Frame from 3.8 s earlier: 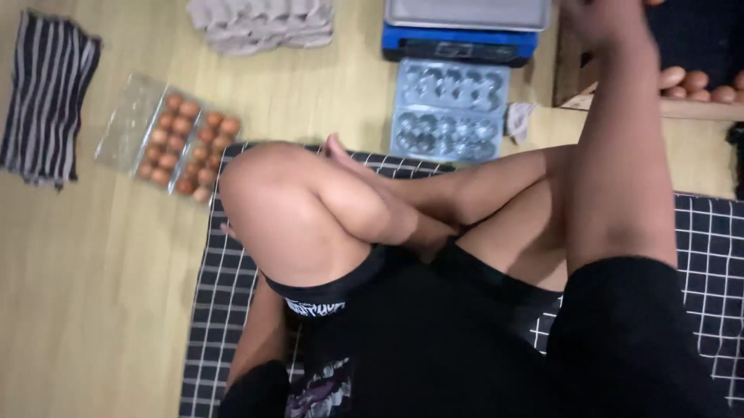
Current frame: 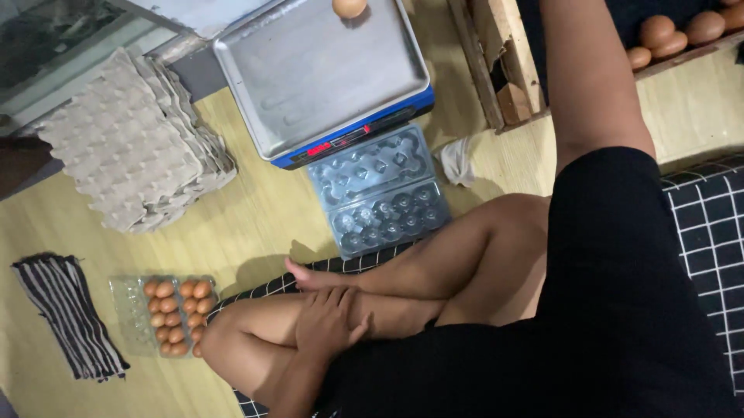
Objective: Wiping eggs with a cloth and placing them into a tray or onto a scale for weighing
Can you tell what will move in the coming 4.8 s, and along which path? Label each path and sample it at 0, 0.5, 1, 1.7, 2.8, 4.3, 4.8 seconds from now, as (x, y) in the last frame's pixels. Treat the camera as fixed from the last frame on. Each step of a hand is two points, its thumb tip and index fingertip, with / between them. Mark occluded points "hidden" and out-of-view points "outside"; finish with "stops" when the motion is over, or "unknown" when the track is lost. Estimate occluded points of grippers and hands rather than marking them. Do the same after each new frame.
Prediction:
reddish brown egg: hidden hidden hidden hidden (336, 84) (292, 58) (292, 58)
left hand: (371, 315)/(355, 289) (368, 317)/(352, 290) (368, 318)/(352, 291) (367, 320)/(350, 300) (362, 317)/(345, 308) (361, 311)/(348, 290) (362, 313)/(346, 298)

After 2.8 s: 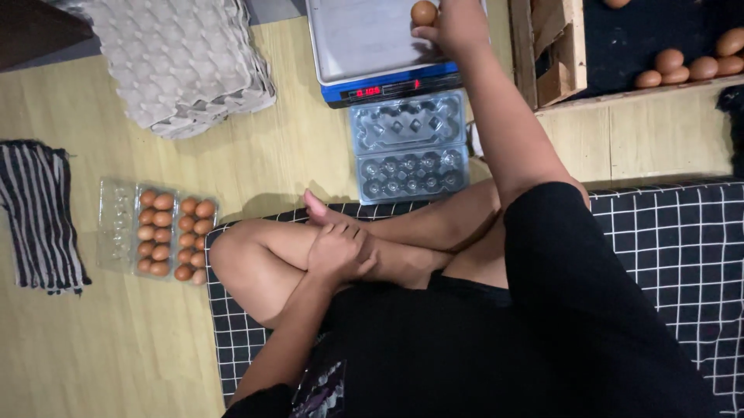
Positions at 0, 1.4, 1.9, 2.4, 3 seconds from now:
reddish brown egg: (424, 14) outside stops

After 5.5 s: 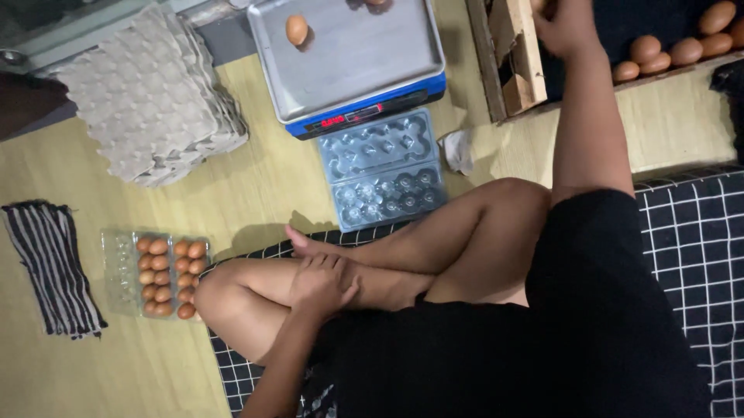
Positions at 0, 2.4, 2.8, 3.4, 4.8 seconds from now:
brown egg: (539, 5) (322, 50) stops
brown egg: hidden hidden outside (548, 60) (383, 73)

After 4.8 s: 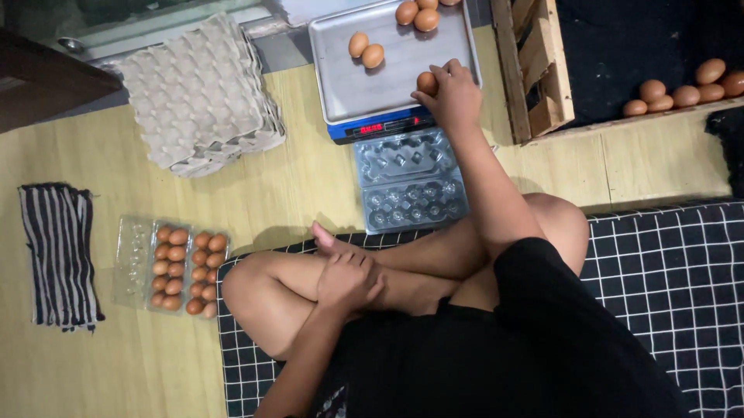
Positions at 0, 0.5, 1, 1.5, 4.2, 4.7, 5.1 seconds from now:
brown egg: (428, 84) (437, 77) (420, 89) (413, 93) (396, 53) stops
brown egg: hidden (456, 81) (442, 52) stops
right hand: (412, 97)/(432, 68) (433, 89)/(453, 54) (407, 95)/(417, 79) (401, 100)/(409, 80) unknown

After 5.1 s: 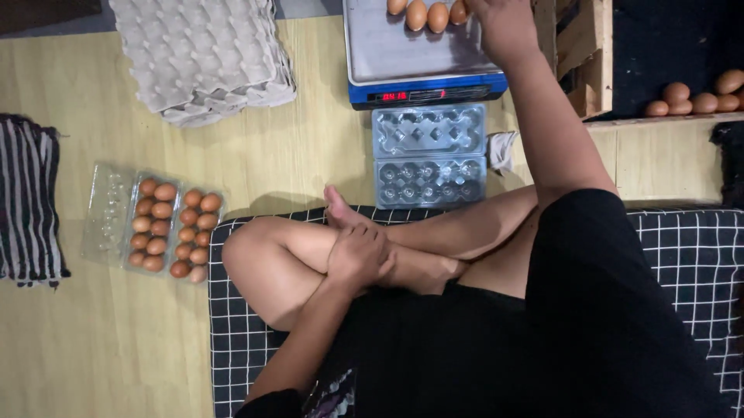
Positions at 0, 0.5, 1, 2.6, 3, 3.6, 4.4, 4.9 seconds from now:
brown egg: (470, 19) (475, 14) (482, 8) stops
light brown egg: hidden hidden hidden hidden hidden (476, 49) (448, 38) (448, 38)
left hand: (394, 252)/(378, 242) (393, 256)/(378, 241) (392, 255)/(379, 241) (401, 238)/(390, 230) (397, 245)/(383, 235) (393, 254)/(375, 245) (390, 259)/(375, 242) (390, 259)/(374, 244)

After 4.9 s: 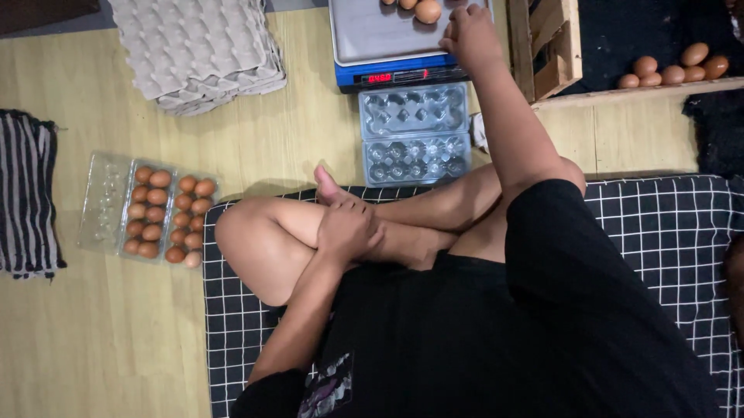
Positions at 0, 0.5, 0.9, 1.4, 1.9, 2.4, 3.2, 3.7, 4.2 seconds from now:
white cloth: (479, 131) (479, 131) (482, 129) (497, 117) (519, 100) (526, 87) (500, 87) (450, 121) (440, 122)
light brown egg: (453, 30) (456, 30) (456, 30) (456, 30) (456, 30) (446, 44) (430, 68) (375, 145) (385, 152)
left hand: (383, 228)/(367, 214) (384, 225)/(369, 213) (387, 230)/(371, 219) (386, 228)/(373, 215) (421, 152)/(427, 144) (460, 34)/(462, 19) (427, 77)/(420, 46) (376, 149)/(369, 129) (387, 155)/(381, 134)
right hand: (443, 43)/(454, 18) (501, 66)/(508, 65) (480, 132)/(479, 108) (491, 118)/(489, 107) (548, 101)/(550, 77) (535, 88)/(534, 73) (508, 85)/(509, 83) (461, 131)/(458, 130) (451, 130)/(439, 127)

